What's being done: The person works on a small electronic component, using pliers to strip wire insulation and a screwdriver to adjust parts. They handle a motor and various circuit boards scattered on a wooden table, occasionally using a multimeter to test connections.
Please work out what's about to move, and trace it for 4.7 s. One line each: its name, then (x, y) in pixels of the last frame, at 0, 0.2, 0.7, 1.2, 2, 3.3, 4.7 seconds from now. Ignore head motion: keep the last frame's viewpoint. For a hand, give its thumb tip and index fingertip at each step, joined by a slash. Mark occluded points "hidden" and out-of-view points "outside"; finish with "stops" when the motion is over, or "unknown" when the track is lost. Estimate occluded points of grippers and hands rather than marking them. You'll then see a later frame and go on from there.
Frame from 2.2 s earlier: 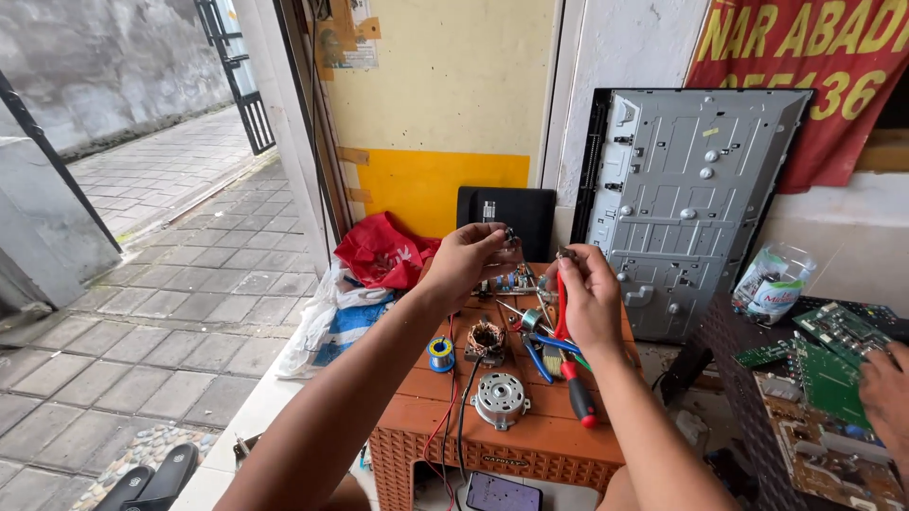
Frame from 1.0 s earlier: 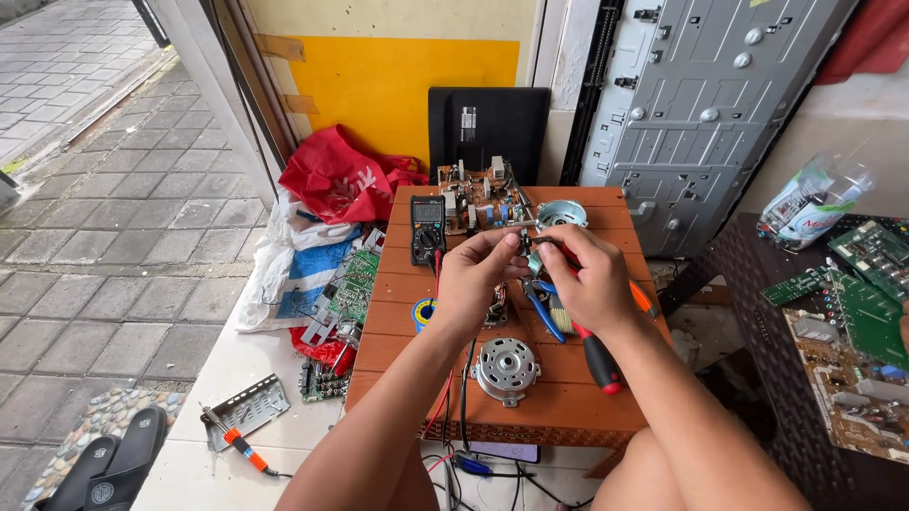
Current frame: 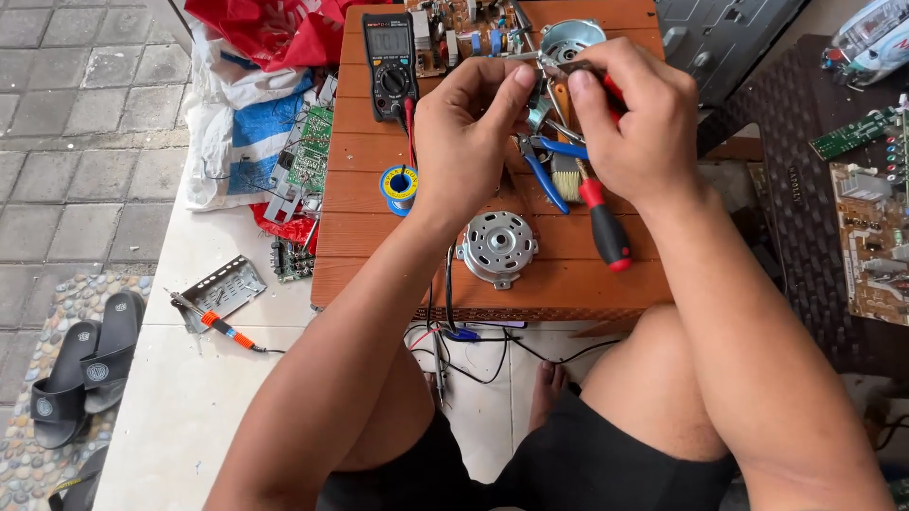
small black electronic component: (544, 71) (551, 74) (540, 85) (549, 75) (546, 81) (523, 82) (542, 97)
red-handled wire stripper pliers: (608, 85) (602, 99) (590, 110) (624, 80) (614, 102) (583, 99) (598, 101)
left hand: (529, 71)/(532, 79) (537, 79)/(539, 92) (526, 75)/(528, 75) (534, 68)/(541, 59) (541, 90)/(545, 79) (530, 100)/(526, 60) (530, 107)/(533, 79)
right hand: (582, 72)/(580, 73) (574, 74)/(576, 78) (559, 80)/(550, 78) (599, 57)/(589, 56) (563, 84)/(562, 63) (579, 81)/(549, 79) (570, 79)/(555, 101)

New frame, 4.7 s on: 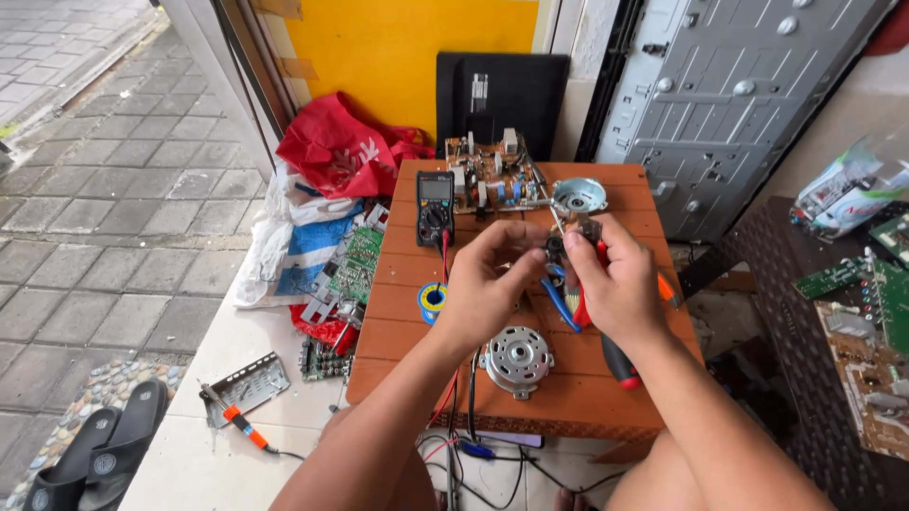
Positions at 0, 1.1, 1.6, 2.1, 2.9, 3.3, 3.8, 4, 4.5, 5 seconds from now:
small black electronic component: (552, 247) (529, 235) (530, 231) (528, 239) (531, 242) (516, 231) (515, 232) (514, 236) (526, 228) (540, 252)
red-handled wire stripper pliers: (595, 253) (574, 246) (561, 243) (558, 250) (555, 283) (552, 253) (548, 254) (546, 253) (558, 249) (593, 261)
left hand: (543, 253)/(545, 234) (540, 247)/(523, 209) (539, 244)/(526, 219) (534, 250)/(522, 221) (534, 253)/(528, 224) (525, 243)/(512, 213) (520, 245)/(510, 218) (522, 246)/(513, 220) (530, 244)/(529, 216) (545, 268)/(545, 233)
right hand: (573, 237)/(562, 250) (578, 245)/(553, 230) (557, 246)/(548, 233) (557, 253)/(549, 253) (554, 248)/(537, 270) (552, 256)/(537, 232) (543, 262)/(534, 237) (539, 262)/(535, 240) (559, 254)/(551, 228) (561, 253)/(555, 251)

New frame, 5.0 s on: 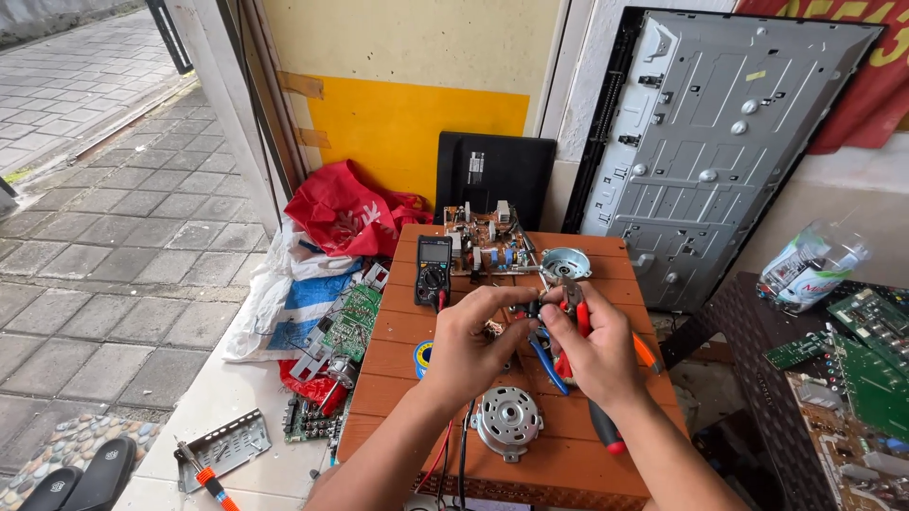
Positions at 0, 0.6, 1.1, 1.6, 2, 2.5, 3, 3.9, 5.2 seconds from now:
small black electronic component: (531, 308) (540, 312) (533, 318) (522, 319) (510, 294) (524, 311) (498, 287) (486, 281) (498, 289)
red-handled wire stripper pliers: (578, 318) (580, 336) (565, 340) (552, 347) (581, 325) (563, 341) (597, 319) (553, 356) (544, 358)
blue-handled cutting pliers: (547, 362) (547, 362) (547, 362) (547, 362) (547, 362) (547, 362) (547, 362) (547, 362) (554, 321)
left hand: (535, 322)/(536, 291) (543, 326)/(541, 302) (528, 327)/(538, 314) (524, 320)/(539, 310) (512, 307)/(513, 283) (529, 326)/(528, 303) (500, 294)/(502, 280) (474, 277)/(487, 269) (501, 299)/(499, 271)
right hand: (550, 310)/(545, 308) (557, 309)/(555, 315) (553, 309)/(549, 314) (540, 304)/(538, 310) (557, 291)/(556, 293) (526, 308)/(531, 314) (569, 308)/(573, 312) (559, 339)/(563, 343) (542, 331)/(544, 284)

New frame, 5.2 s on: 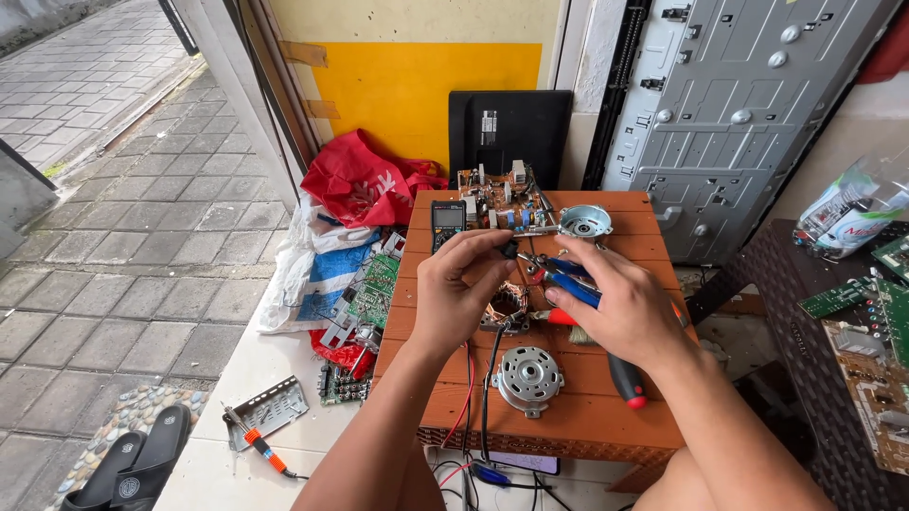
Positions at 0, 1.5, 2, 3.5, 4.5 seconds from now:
left hand: (512, 260)/(508, 231) (515, 264)/(510, 237) (516, 263)/(506, 242) (508, 256)/(522, 255) (508, 254)/(524, 257)
right hand: (556, 290)/(557, 242) (547, 290)/(544, 258) stops

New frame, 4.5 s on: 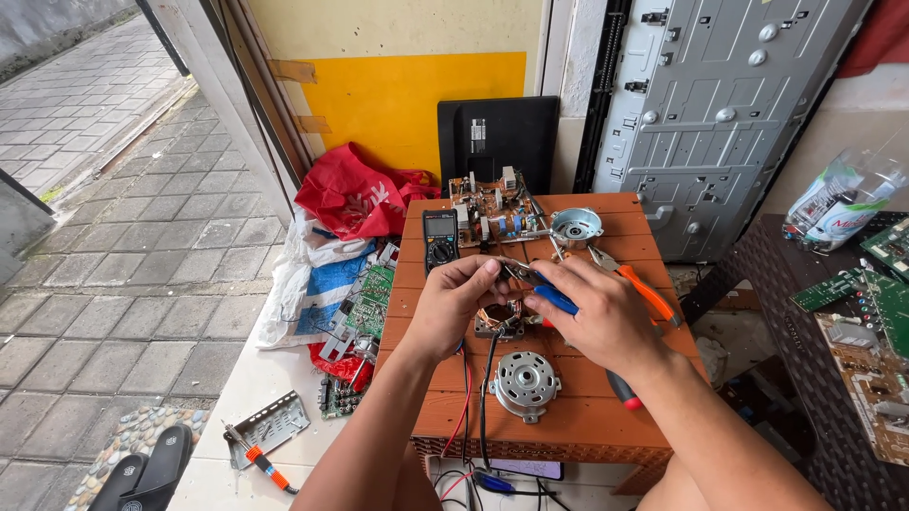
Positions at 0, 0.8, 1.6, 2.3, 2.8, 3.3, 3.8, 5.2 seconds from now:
small black electronic component: (503, 271) (494, 258) (502, 265) (494, 253) (490, 255) (484, 247) (507, 260) (495, 253)
red-handled wire stripper pliers: (544, 321) (544, 321) (544, 321) (544, 321) (558, 323) (571, 276) (559, 276) (551, 283)
blue-handled cutting pliers: (548, 292) (559, 284) (545, 290) (569, 278) (622, 303) stops
left hand: (497, 262)/(513, 265) (494, 270)/(498, 240) (503, 278)/(505, 250) (497, 267)/(498, 240) (478, 263)/(494, 235) (473, 254)/(492, 229) (500, 268)/(514, 241) (491, 263)/(503, 234)
right hand: (529, 298)/(527, 267) (540, 290)/(538, 256) (536, 300)/(533, 268) (566, 282)/(575, 272) (558, 322)/(564, 312) (573, 287)/(577, 280) (551, 291)/(546, 284) (541, 301)/(530, 268)

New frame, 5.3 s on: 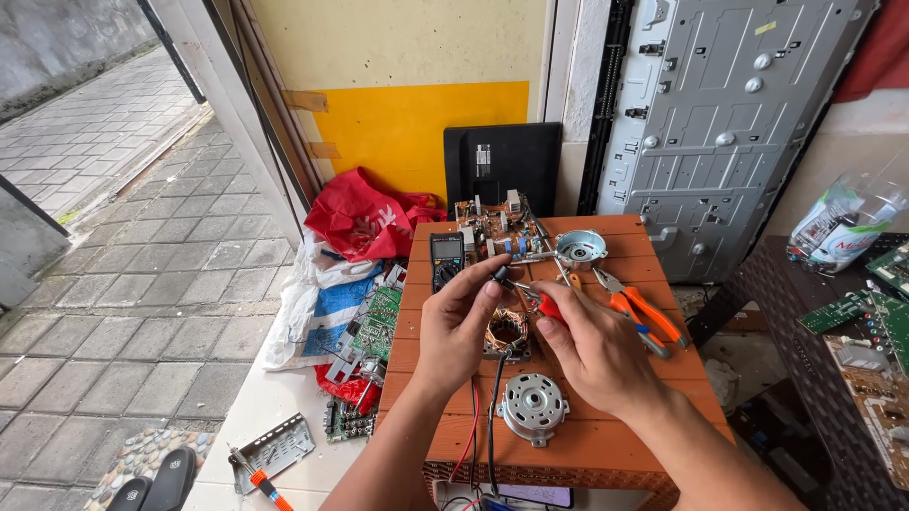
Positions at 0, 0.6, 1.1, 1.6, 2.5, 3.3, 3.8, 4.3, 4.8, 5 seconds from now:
right hand: (542, 321)/(532, 287) (536, 323)/(528, 295) (535, 325)/(530, 302) (530, 318)/(536, 311) (534, 323)/(537, 331) (536, 332)/(536, 315) (530, 331)/(538, 330) (523, 332)/(536, 334) (542, 323)/(544, 326) (548, 320)/(542, 328)

